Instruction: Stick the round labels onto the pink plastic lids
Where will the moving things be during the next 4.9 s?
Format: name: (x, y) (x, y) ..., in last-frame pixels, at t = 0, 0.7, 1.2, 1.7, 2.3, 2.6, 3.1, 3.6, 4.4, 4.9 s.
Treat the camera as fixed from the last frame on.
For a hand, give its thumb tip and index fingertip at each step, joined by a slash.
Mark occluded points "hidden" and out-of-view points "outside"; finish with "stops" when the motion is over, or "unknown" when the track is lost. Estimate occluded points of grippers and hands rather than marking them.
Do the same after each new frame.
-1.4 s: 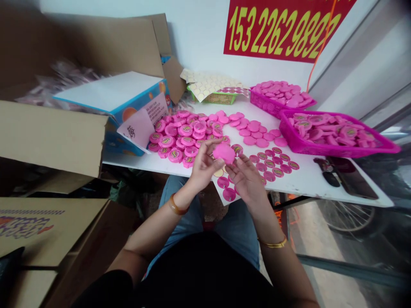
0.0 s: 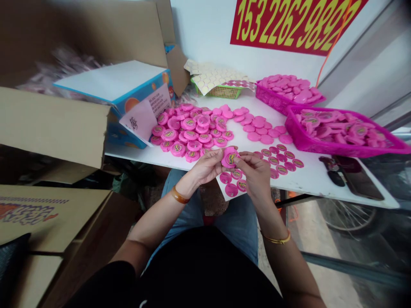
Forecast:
pink plastic lid: (229, 157) (230, 157) (230, 158) (217, 128) hidden hidden hidden hidden hidden hidden
pink plastic lid: hidden hidden hidden hidden hidden hidden hidden hidden (241, 133) (230, 151)
sheet of round pink labels: (260, 166) (260, 166) (260, 166) (260, 166) (263, 171) (274, 165) (274, 163) (258, 173) stops
round pink label with gold logo: (232, 158) (231, 159) (231, 159) (217, 127) hidden hidden hidden hidden hidden hidden
round pink label: (242, 163) (242, 163) (242, 163) (242, 163) (242, 163) (242, 163) (254, 163) (260, 162) (258, 152) (248, 149)
left hand: (225, 152)/(229, 154) (225, 154)/(227, 157) (226, 154)/(228, 157) (220, 130)/(222, 125) (245, 174)/(242, 168) (256, 175)/(254, 171) (264, 172)/(258, 168) (263, 139)/(258, 147) (242, 126)/(245, 128) (227, 151)/(233, 139)
right hand: (235, 158)/(237, 159) (235, 158)/(235, 159) (235, 160)/(237, 161) (258, 159)/(256, 157) (255, 173)/(255, 165) (266, 162)/(263, 158) (272, 163)/(267, 159) (270, 162)/(267, 161) (277, 153)/(276, 154) (263, 154)/(263, 152)

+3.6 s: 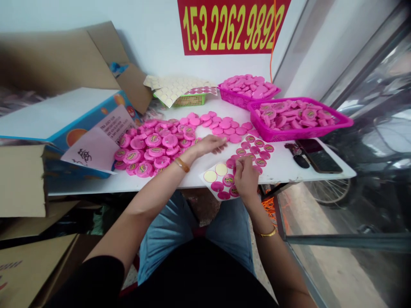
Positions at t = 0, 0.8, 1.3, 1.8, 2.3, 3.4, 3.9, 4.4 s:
pink plastic lid: hidden (205, 141) (194, 162) (188, 163) (180, 160) (185, 160) stops
round pink label: (236, 162) (230, 154) (217, 154) (223, 153) (206, 154) (202, 155) (197, 159) (194, 160)
left hand: (227, 142)/(226, 149) (203, 134)/(208, 134) (189, 164)/(196, 149) (179, 166)/(189, 149) (173, 163)/(179, 147) (178, 162)/(183, 146) (178, 165)/(184, 149) (182, 164)/(184, 162)
right hand: (237, 163)/(236, 162) (238, 154)/(239, 155) (222, 159)/(223, 156) (218, 157)/(221, 149) (203, 158)/(206, 157) (198, 157)/(200, 150) (192, 160)/(196, 157) (189, 161)/(201, 144)

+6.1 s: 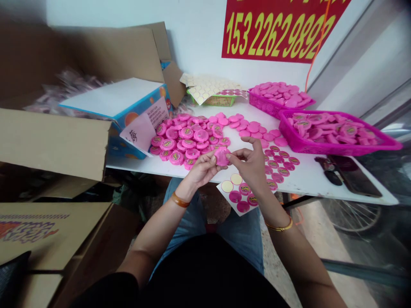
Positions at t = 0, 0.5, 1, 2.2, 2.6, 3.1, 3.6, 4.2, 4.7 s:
pink plastic lid: (222, 157) (225, 158) (204, 206) (222, 163) stops
sheet of round pink labels: (257, 177) (257, 177) (258, 184) (256, 178) (249, 168) (247, 165) (247, 165) (248, 165) (249, 168)
round pink label with gold logo: (252, 169) (252, 169) (252, 169) (252, 169) (252, 169) (252, 169) (252, 169) (252, 169) (250, 150)
left hand: (218, 159)/(214, 164) (221, 157)/(223, 158) (221, 196)/(219, 202) (246, 179)/(253, 175) (238, 169)/(245, 168) (235, 169)/(245, 165) (236, 168)/(248, 163) (236, 168)/(249, 163) (240, 168)/(250, 163)
right hand: (229, 155)/(241, 140) (235, 155)/(243, 146) (257, 193)/(255, 180) (261, 160)/(260, 159) (254, 154)/(252, 152) (254, 153)/(251, 152) (256, 150)/(250, 148) stops

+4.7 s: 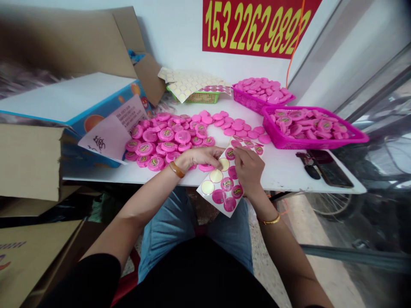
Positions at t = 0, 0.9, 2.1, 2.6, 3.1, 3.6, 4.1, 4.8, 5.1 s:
pink plastic lid: (205, 167) hidden hidden (204, 156) (208, 158) (197, 150) (202, 153) stops
sheet of round pink labels: (231, 172) (223, 157) stops
round pink label with gold logo: (231, 154) (222, 147) (222, 149) (219, 130) (219, 132) (209, 153) (208, 155) (198, 159) (199, 159)
left hand: (223, 172)/(234, 166) (213, 137)/(213, 140) unknown
right hand: (239, 155)/(231, 150) (230, 147)/(230, 148) (226, 151)/(229, 150) (206, 165)/(223, 139) (208, 166)/(222, 139) (221, 154)/(224, 153) (218, 155)/(220, 153) (208, 157)/(210, 156) (209, 157)/(209, 156)

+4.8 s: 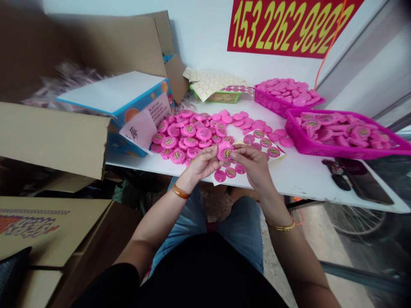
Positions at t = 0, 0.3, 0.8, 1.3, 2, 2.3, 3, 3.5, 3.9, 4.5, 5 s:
pink plastic lid: (225, 151) (226, 152) (226, 152) (228, 152) (229, 152) (229, 153) (235, 155) (232, 155) (202, 125) hidden hidden
sheet of round pink labels: (244, 155) (244, 155) (244, 155) (244, 155) (244, 155) (244, 155) (244, 155) (244, 155) (242, 157) (248, 171) (254, 177)
left hand: (219, 149)/(220, 150) (221, 149)/(221, 151) (223, 150)/(220, 153) (223, 150)/(223, 153) (225, 150)/(224, 153) (225, 150)/(223, 153) (230, 153)/(229, 154) (232, 151)/(236, 150) (206, 130)/(210, 121) (241, 174)/(235, 162) (265, 171)/(254, 167)
right hand: (232, 154)/(233, 153) (232, 154)/(232, 153) (231, 153)/(232, 153) (233, 153)/(233, 154) (234, 153)/(234, 153) (234, 153)/(234, 153) (234, 155)/(250, 146) (240, 154)/(237, 152) (247, 159)/(245, 153) (256, 179)/(252, 174) (269, 167)/(267, 159)

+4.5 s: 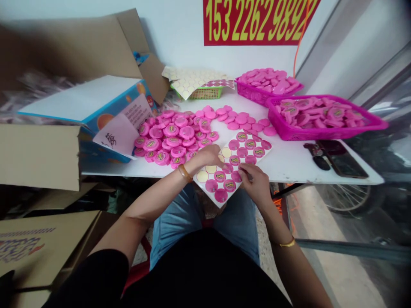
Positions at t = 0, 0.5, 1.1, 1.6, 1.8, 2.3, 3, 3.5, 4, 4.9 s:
pink plastic lid: hidden hidden hidden hidden hidden hidden hidden hidden (227, 106) (213, 143)
sheet of round pink labels: (233, 164) (238, 169) (238, 173) (235, 179) (231, 178) (234, 174) (226, 166) stops
round pink label: (234, 160) (234, 160) (234, 160) (235, 152) (233, 152) (231, 150) (245, 147) (254, 132) (251, 123) (221, 132)
left hand: (227, 168)/(220, 156) (246, 162)/(236, 160) (251, 160)/(244, 147) (237, 139)/(231, 151) (235, 139)/(229, 152) (232, 139)/(229, 149) (235, 128)/(237, 126) (237, 125)/(232, 115) (228, 103)/(227, 106) (219, 148)/(215, 143)
right hand: (241, 171)/(237, 166) (250, 157)/(247, 150) (250, 153)/(246, 149) (240, 150)/(236, 150) (239, 151)/(235, 148) (239, 149)/(235, 149) (247, 144)/(248, 149) (253, 140)/(254, 143) (251, 138)/(252, 137) (235, 142)/(239, 133)

